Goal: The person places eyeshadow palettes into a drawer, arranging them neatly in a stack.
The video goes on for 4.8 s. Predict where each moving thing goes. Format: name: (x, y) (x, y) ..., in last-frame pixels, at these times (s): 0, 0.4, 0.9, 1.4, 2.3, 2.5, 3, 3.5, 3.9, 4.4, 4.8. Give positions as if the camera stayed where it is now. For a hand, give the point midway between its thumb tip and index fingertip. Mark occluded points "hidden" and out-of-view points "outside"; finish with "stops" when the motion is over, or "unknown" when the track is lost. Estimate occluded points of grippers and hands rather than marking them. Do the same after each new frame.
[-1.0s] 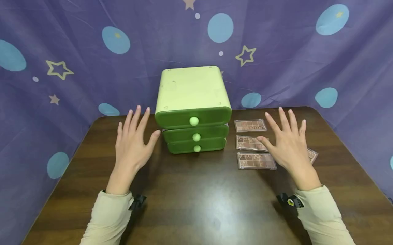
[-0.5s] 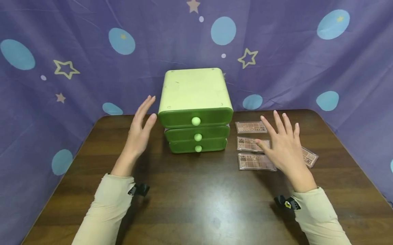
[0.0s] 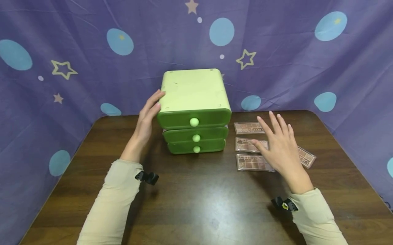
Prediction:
green drawer with round knob: (194, 118) (194, 118) (194, 118) (194, 118) (194, 119) (194, 119) (195, 122) (195, 127) (195, 131) (195, 135) (195, 138)
right hand: (251, 129) (250, 128) (241, 130) (212, 128) (190, 123) (190, 123) (190, 129) (190, 138) (191, 144) (191, 155) (192, 161)

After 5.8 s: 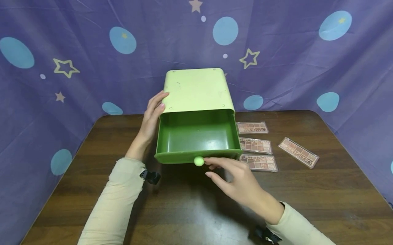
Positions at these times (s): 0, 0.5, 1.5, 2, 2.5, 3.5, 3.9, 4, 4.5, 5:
clear-cased eyeshadow palette: (258, 163) (258, 163) (258, 163) (257, 163) (262, 159) (270, 144) (265, 138) (261, 137) (239, 132) (216, 130)
right hand: (202, 167) (224, 176) (256, 164) (253, 164) (259, 162) (269, 148) (264, 144) (260, 142) (237, 138) (215, 135)

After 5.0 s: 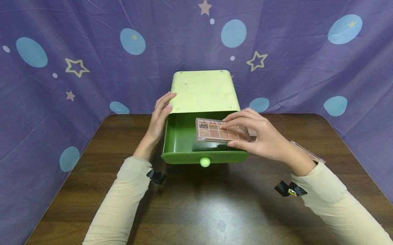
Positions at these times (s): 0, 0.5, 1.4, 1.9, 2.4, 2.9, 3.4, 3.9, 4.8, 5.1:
clear-cased eyeshadow palette: (223, 131) (210, 136) (208, 142) stops
right hand: (221, 136) (208, 140) (205, 144) (206, 140) (232, 134) (252, 137) (258, 144) (259, 146) (256, 150) (258, 151)

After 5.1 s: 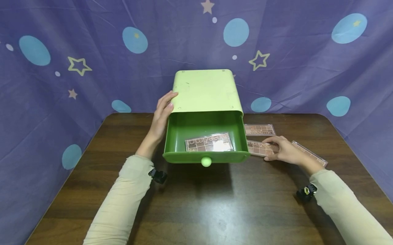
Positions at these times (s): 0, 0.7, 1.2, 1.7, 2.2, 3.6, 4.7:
clear-cased eyeshadow palette: (260, 149) (266, 143) (271, 140) (271, 137) (258, 136) (209, 136) (208, 142)
right hand: (259, 151) (264, 144) (270, 143) (272, 142) (257, 141) (207, 139) (206, 141)

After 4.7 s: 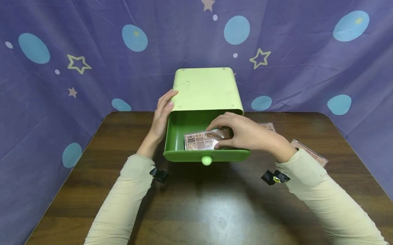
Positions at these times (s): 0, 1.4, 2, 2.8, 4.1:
clear-cased eyeshadow palette with lettering: (309, 153) (309, 153) (309, 153) (305, 156) (298, 146)
right hand: (207, 140) (280, 137) (295, 144) (302, 153) (295, 146)

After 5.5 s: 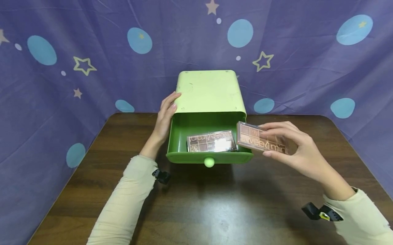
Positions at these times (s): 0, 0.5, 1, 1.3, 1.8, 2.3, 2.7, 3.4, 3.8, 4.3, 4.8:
clear-cased eyeshadow palette with lettering: (262, 140) (236, 137) (223, 138) (217, 140) (212, 141) stops
right hand: (259, 145) (232, 142) (217, 141) (211, 142) (206, 144) (211, 136) (237, 130) (259, 126) (258, 127) (256, 130) (256, 133)

